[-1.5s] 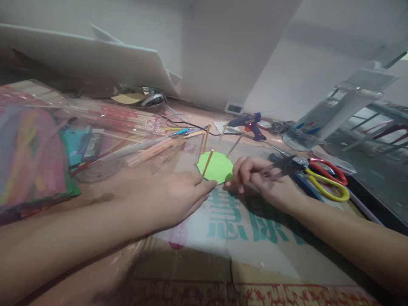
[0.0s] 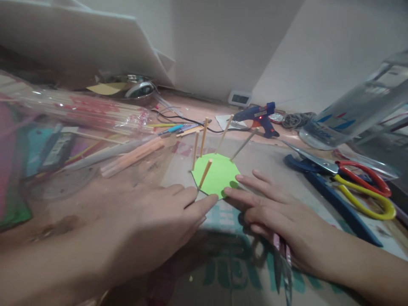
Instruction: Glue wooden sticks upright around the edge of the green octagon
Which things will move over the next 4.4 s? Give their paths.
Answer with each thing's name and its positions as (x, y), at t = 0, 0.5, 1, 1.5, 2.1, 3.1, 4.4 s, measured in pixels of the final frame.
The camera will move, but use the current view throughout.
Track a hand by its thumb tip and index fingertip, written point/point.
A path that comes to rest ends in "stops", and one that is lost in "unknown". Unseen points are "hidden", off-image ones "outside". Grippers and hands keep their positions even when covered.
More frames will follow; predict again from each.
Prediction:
green octagon with upright sticks: (216, 175) (217, 176) (215, 175) (215, 174) (213, 171) (211, 170) (209, 167)
pink utility knife: (283, 262) (260, 251) (252, 236) (260, 245) (249, 235) (292, 208) (283, 227)
left hand: (195, 227)/(206, 210) (196, 211)/(209, 199) (198, 213)/(210, 201) (198, 214)/(209, 200) (197, 213)/(209, 197) (200, 213)/(209, 193) (201, 213)/(209, 191)
right hand: (251, 224)/(246, 228) (255, 216)/(231, 207) (247, 212)/(223, 203) (242, 220)/(236, 219) (237, 219)/(219, 200) (258, 194)/(265, 210) (252, 212)/(251, 230)

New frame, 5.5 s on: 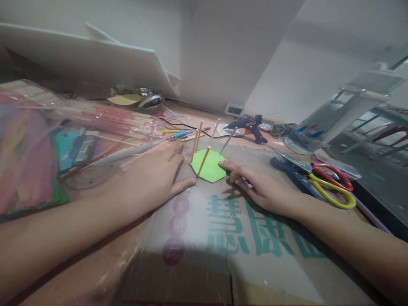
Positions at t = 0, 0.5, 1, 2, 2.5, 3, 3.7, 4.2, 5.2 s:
green octagon with upright sticks: (209, 166) (220, 173) (224, 178) stops
pink utility knife: (246, 183) (270, 198) (266, 231) (262, 236) (261, 236) (260, 235) (265, 236) (265, 237) (256, 237)
left hand: (194, 180)/(184, 159) (203, 185)/(201, 166) (204, 212)/(201, 206) (209, 212)/(214, 199) stops
right hand: (239, 183)/(229, 183) (256, 198)/(245, 200) (251, 215)/(237, 217) (249, 215)/(237, 216) (250, 214)/(237, 215) (249, 214)/(237, 215) (253, 216)/(236, 215) (257, 214)/(240, 213) (251, 215)/(235, 215)

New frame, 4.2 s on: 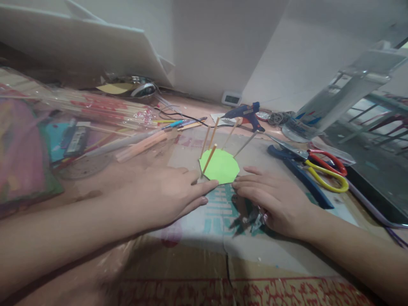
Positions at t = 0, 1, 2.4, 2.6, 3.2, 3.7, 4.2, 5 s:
pink utility knife: (260, 220) (252, 221) (249, 165) stops
blue hot glue gun: (246, 113) (246, 113) (246, 113) (246, 113) (245, 113) (329, 71) (306, 112) (268, 179)
left hand: (206, 200)/(213, 186) (205, 200)/(213, 187) (185, 171)/(190, 174) (197, 171)/(197, 167) (209, 177)/(209, 174) (201, 174)/(201, 175) stops
right hand: (253, 198)/(236, 198) (247, 199)/(231, 200) (283, 140)/(280, 135) (271, 129)/(270, 121) (243, 115)/(245, 115) (290, 88)/(284, 94) unknown

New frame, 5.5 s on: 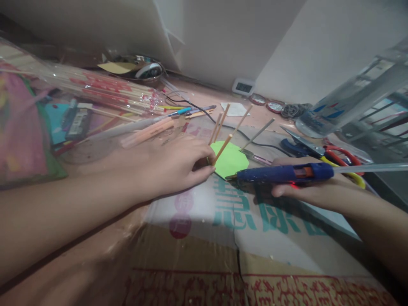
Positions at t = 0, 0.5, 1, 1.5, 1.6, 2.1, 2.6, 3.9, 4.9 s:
blue hot glue gun: (287, 175) (287, 175) (287, 176) (288, 176) (288, 176) (288, 175) (299, 182) (260, 102) (246, 123)
wooden stick: hidden hidden hidden hidden hidden hidden hidden (197, 71) (287, 201)
left hand: (212, 167)/(208, 168) (212, 167)/(208, 169) (212, 167)/(208, 169) (213, 167)/(208, 169) (213, 168)/(208, 169) (213, 167)/(209, 169) (212, 167)/(208, 168) (184, 74)/(177, 93) (262, 211)/(241, 213)
right hand: (266, 193)/(271, 187) (267, 193)/(276, 186) (266, 195)/(263, 185) (266, 194)/(268, 185) (266, 195)/(267, 187) (268, 195)/(280, 189) (279, 198)/(287, 192) (254, 108)/(255, 110) (253, 135)/(245, 122)

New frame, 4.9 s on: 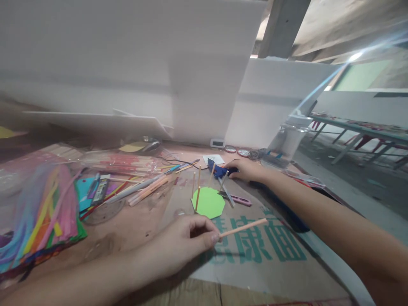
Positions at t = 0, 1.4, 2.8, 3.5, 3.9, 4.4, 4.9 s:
blue hot glue gun: (219, 171) (223, 154) stops
wooden stick: (242, 228) (233, 200) (224, 230) (220, 222) (215, 202) (214, 202) (213, 204)
left hand: (224, 238)/(218, 246) (222, 217)/(210, 230) (219, 231)/(219, 240) (208, 213)/(196, 234) (195, 207)/(192, 170) (199, 218)/(200, 177) (199, 217)/(200, 185)
right hand: (229, 177)/(222, 168) (246, 174)/(244, 178) (221, 231)/(217, 233) (231, 214)/(223, 212) (213, 205)/(211, 211) (210, 207)/(209, 213) (208, 209)/(207, 215)

